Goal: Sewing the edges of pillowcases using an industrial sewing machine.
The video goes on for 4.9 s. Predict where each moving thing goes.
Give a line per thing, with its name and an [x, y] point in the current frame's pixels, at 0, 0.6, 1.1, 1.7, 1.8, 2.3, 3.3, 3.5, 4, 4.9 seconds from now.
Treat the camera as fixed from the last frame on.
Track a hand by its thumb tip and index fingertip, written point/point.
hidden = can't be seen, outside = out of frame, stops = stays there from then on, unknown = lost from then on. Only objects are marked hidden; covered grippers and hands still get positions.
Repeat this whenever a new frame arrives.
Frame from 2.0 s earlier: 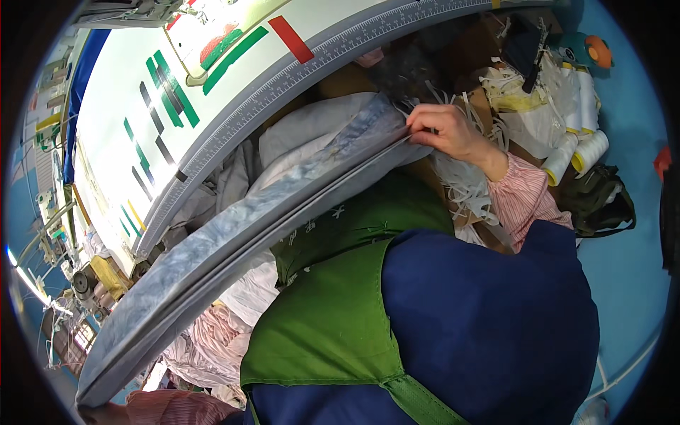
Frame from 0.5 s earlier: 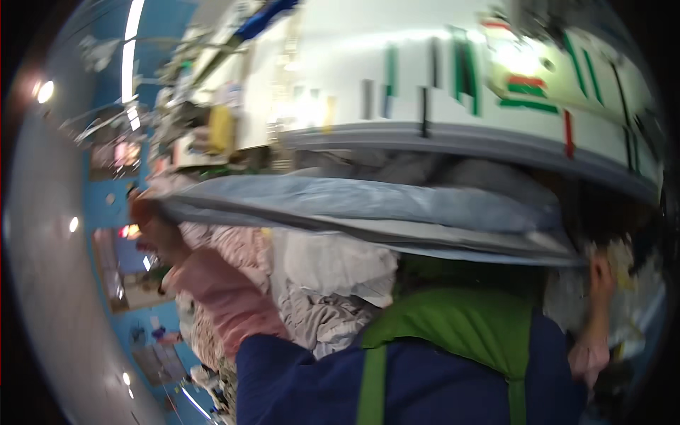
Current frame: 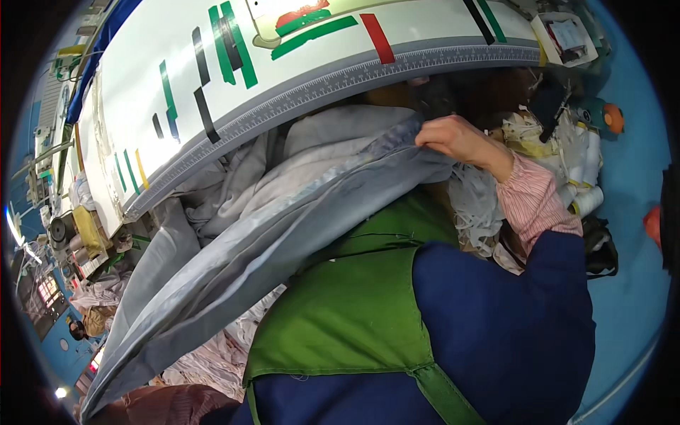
grey-blue pillowcase: [271, 228] [271, 221] [279, 206] [286, 201] [286, 201] [281, 201] [254, 235] [256, 230] [244, 233] [240, 242]
left hand: [79, 394]/[74, 388] [77, 396]/[74, 390] [137, 253]/[130, 248] [175, 249]/[170, 247] [176, 248]/[172, 247] [168, 249]/[164, 247] [157, 295]/[153, 297] [153, 292]/[145, 287] [89, 304]/[83, 298] [121, 282]/[119, 276]
right hand: [428, 147]/[422, 142] [413, 135]/[411, 131] [548, 159]/[547, 156] [559, 133]/[560, 130] [560, 130]/[560, 128] [563, 130]/[563, 127] [573, 144]/[574, 131] [578, 146]/[578, 134] [574, 163]/[569, 152] [511, 208]/[505, 201]

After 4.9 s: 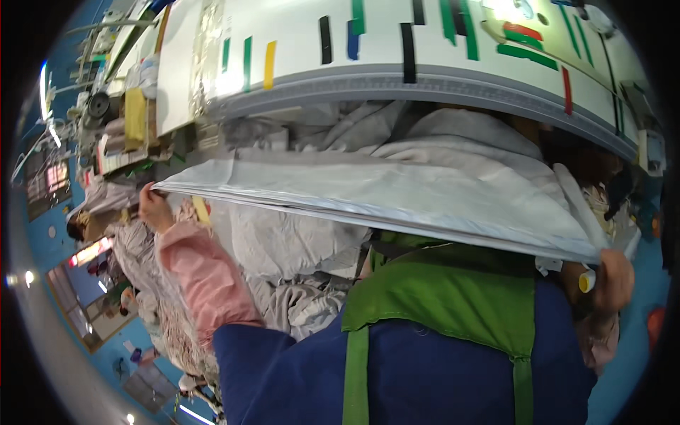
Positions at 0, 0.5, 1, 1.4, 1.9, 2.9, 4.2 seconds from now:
grey-blue pillowcase: [372, 197] [505, 163] [500, 173] [516, 123] [524, 85] [517, 102] [478, 63]
left hand: [149, 189]/[151, 182] [483, 171]/[493, 148] [484, 168]/[480, 160] [430, 39]/[421, 37] [481, 14]/[469, 12] [492, 15]/[478, 14] [438, 9]/[431, 4]
right hand: [601, 258]/[602, 251] [524, 188]/[529, 181] [519, 178]/[516, 166] [595, 170]/[594, 161] [598, 69]/[602, 75] [520, 40]/[518, 23] [495, 25]/[495, 8]

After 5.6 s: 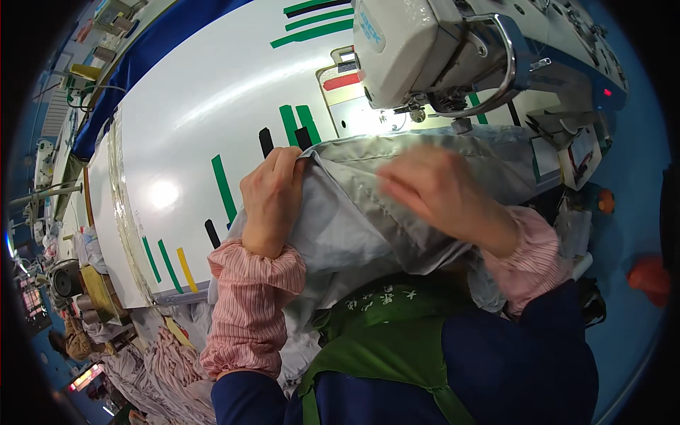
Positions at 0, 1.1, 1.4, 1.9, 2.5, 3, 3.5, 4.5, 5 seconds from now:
grey-blue pillowcase: [361, 212] [363, 218] [361, 219] [364, 220] [365, 221] [368, 221] [391, 210] [418, 197] [413, 195]
left hand: [302, 161]/[298, 156] [298, 158]/[298, 154] [301, 160]/[298, 156] [318, 146]/[302, 156] [328, 143]/[325, 141] [327, 142]/[324, 141] [318, 142]/[315, 141] [300, 156]/[299, 155] [302, 156]/[300, 156]
right hand: [390, 195]/[394, 186] [347, 150]/[354, 141] [346, 142]/[355, 136] [347, 139]/[354, 134] [349, 140]/[352, 134] [347, 147]/[351, 138] [425, 160]/[434, 140] [520, 154]/[524, 144] [512, 141]/[515, 135]

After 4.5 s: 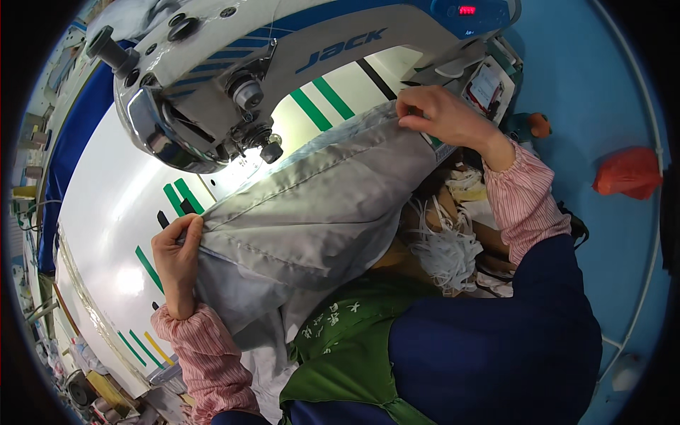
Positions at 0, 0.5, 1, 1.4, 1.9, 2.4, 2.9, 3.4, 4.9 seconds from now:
grey-blue pillowcase: [308, 218] [305, 217] [305, 222] [302, 216] [309, 220] [312, 218] [320, 208] [314, 205] [305, 224]
left hand: [197, 222]/[198, 220] [198, 222]/[199, 221] [196, 226]/[197, 227] [196, 227]/[197, 226] [196, 230]/[198, 230] [197, 234]/[199, 235] [211, 226]/[211, 228] [211, 228]/[210, 228] [211, 207]/[206, 213]
right hand: [406, 126]/[408, 113] [397, 115]/[397, 107] [408, 139]/[412, 134] [413, 108]/[414, 104] [425, 99]/[428, 102] [425, 103]/[432, 93] [393, 90]/[403, 74] [392, 84]/[398, 72] [388, 75]/[380, 68]

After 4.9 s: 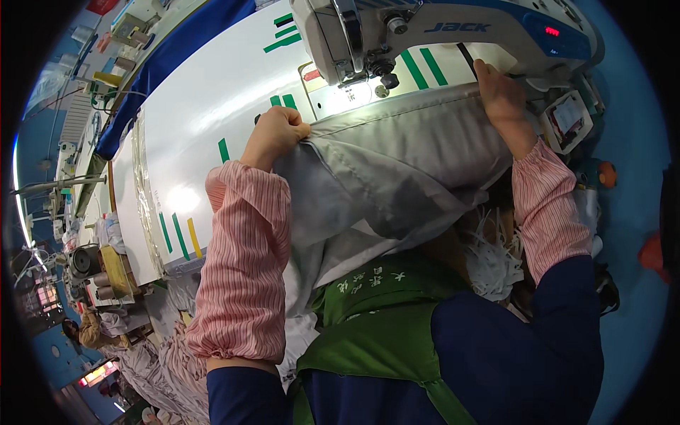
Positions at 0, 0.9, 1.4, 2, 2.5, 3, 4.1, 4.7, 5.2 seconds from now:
grey-blue pillowcase: [382, 175] [361, 190] [361, 191] [359, 192] [376, 189] [383, 178] [386, 206] [398, 190] [396, 198]
left hand: [306, 130]/[298, 135] [315, 127]/[304, 133] [316, 129]/[307, 133] [314, 129]/[304, 135] [337, 115]/[325, 122] [339, 103]/[324, 109] [340, 123]/[327, 131] [340, 138]/[328, 146] [343, 140]/[329, 149]
right hand: [487, 77]/[482, 69] [333, 121]/[335, 116] [332, 115]/[336, 111] [339, 121]/[329, 119] [371, 117]/[356, 111] [372, 103]/[359, 97] [371, 134]/[362, 121] outside [365, 206]/[372, 192]

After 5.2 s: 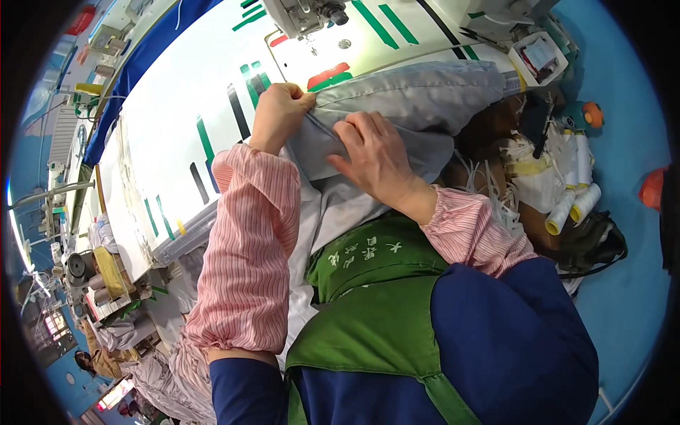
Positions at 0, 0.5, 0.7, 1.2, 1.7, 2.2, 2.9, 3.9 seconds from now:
grey-blue pillowcase: [372, 143] [354, 148] [364, 145] [362, 165] [364, 159] [366, 161] [385, 186] [372, 192]
left hand: [313, 96]/[301, 108] [320, 96]/[317, 94] [331, 116]/[327, 114] [340, 138]/[336, 126] [340, 132]/[335, 133] [341, 137]/[331, 134] [346, 177]/[350, 171] [245, 193]/[248, 189]
right hand: [339, 152]/[343, 134] [374, 114]/[374, 112] [389, 100]/[387, 100] [396, 125]/[389, 119] [401, 129]/[403, 121] [406, 132]/[417, 126] [441, 155]/[442, 144] [489, 158]/[495, 156]

